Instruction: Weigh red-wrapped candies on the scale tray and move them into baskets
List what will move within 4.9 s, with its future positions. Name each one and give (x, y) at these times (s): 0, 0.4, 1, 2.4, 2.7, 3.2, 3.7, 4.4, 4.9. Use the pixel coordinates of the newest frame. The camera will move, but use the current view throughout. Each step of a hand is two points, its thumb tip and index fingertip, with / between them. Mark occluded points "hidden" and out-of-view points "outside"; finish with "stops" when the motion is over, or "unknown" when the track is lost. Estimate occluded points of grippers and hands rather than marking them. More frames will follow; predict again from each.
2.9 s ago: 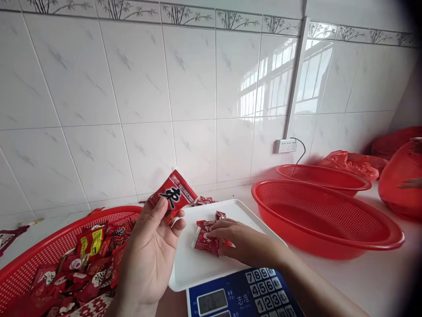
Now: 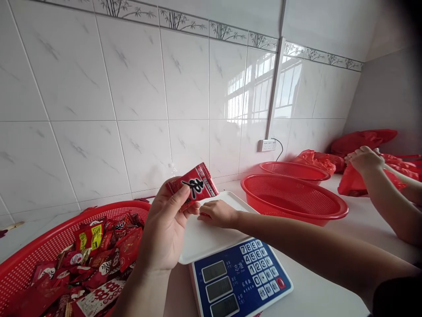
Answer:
large red packet with black character: (195, 186) (212, 207) (213, 223) (208, 221) (212, 216) (224, 223) stops
left hand: (189, 185)/(187, 186) (210, 208)/(208, 196) (212, 227)/(218, 223) (210, 223)/(210, 209) (209, 214)/(210, 203) (226, 219)/(228, 205) (100, 297)/(107, 276) (107, 289)/(118, 269) (124, 229)/(122, 217)
right hand: (199, 218)/(202, 218) (243, 180)/(247, 184) (233, 225)/(225, 216) (214, 218)/(207, 214) (221, 206)/(216, 211) (225, 206)/(217, 200) (224, 209)/(215, 202) (225, 211)/(214, 203) (226, 212)/(214, 203)

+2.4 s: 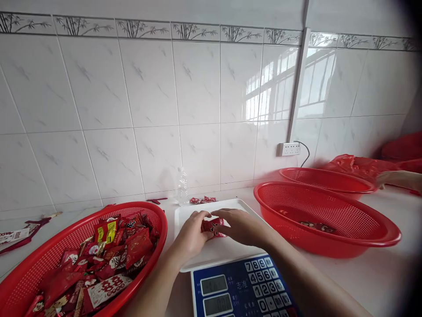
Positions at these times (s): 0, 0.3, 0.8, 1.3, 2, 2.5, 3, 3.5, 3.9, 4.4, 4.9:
large red packet with black character: (214, 227) (218, 223) (228, 232) stops
left hand: (212, 230)/(214, 216) (211, 221)/(213, 209) (224, 230)/(229, 214) (108, 285)/(116, 267) (115, 279)/(126, 262) (129, 227)/(131, 215) (135, 227)/(133, 217) (138, 208)/(137, 223) (140, 206)/(137, 234) (118, 278)/(110, 271) (117, 236)/(112, 237)
right hand: (217, 226)/(210, 221) (224, 214)/(219, 218) (229, 214)/(222, 207) (229, 218)/(221, 208) (229, 220)/(219, 209) stops

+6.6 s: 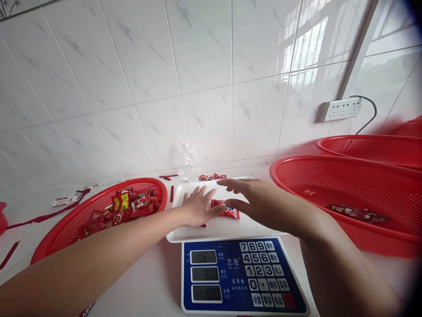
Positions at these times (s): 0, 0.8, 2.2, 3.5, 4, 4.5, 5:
large red packet with black character: (226, 210) (226, 210) (226, 210) (226, 210) (229, 213) (236, 213) (235, 212)
left hand: (226, 207)/(216, 190) (125, 220)/(127, 217) (119, 212)/(119, 209) (227, 212)/(219, 184) (192, 298)/(192, 271) (173, 273)/(173, 248) (172, 271)/(176, 245)
right hand: (229, 198)/(216, 182) (229, 199)/(217, 180) (225, 200)/(216, 186) (228, 200)/(215, 182) (227, 220)/(213, 197) (243, 221)/(227, 208) (227, 223)/(227, 216)

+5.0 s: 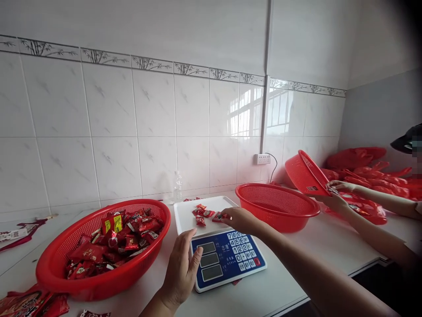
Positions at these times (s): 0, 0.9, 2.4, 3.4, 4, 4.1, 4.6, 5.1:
large red packet with black character: (222, 217) (212, 214) (224, 218) (224, 218) (222, 216) stops
red packet with white label: hidden hidden hidden (161, 201) (196, 230) (196, 229) (195, 226) (195, 222)
left hand: (197, 247)/(197, 230) (196, 251)/(197, 235) (128, 261)/(125, 262) (175, 201)/(170, 202) (207, 217)/(204, 209) (206, 216)/(203, 208) (222, 213)/(216, 206) (222, 209)/(215, 199)
right hand: (221, 219)/(219, 218) (210, 220)/(202, 214) unknown

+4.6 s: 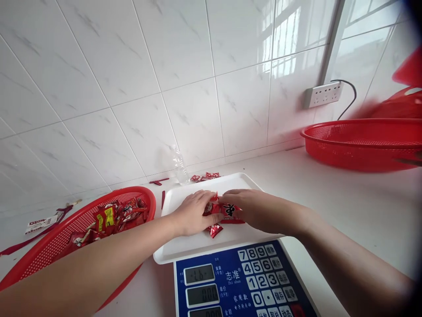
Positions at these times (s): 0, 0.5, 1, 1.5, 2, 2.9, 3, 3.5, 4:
large red packet with black character: (230, 211) (225, 215) (219, 223) (220, 215) hidden hidden hidden hidden hidden
red candy with white circle: (214, 210) (214, 210) (213, 211) (213, 211) (243, 201) hidden hidden hidden hidden
red packet with white label: (191, 224) (190, 219) (190, 214) stops
left hand: (227, 216)/(221, 196) (222, 215)/(216, 189) (164, 288)/(160, 233) outside/(201, 300) unknown
right hand: (237, 210)/(221, 212) (234, 212)/(220, 205) (215, 243)/(200, 215) (222, 217)/(213, 219) (278, 174)/(275, 178) (263, 184)/(258, 180) (284, 177)/(278, 172) (209, 205)/(203, 198) (289, 176)/(277, 175)

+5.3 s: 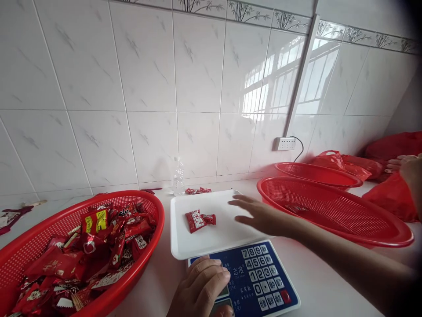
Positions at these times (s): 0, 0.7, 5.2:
red packet with white label: (195, 220) (207, 213) hidden
left hand: (229, 311)/(228, 277) (230, 311)/(227, 274) (195, 196)/(192, 194)
right hand: (236, 218)/(229, 203) (211, 215)/(204, 209) unknown

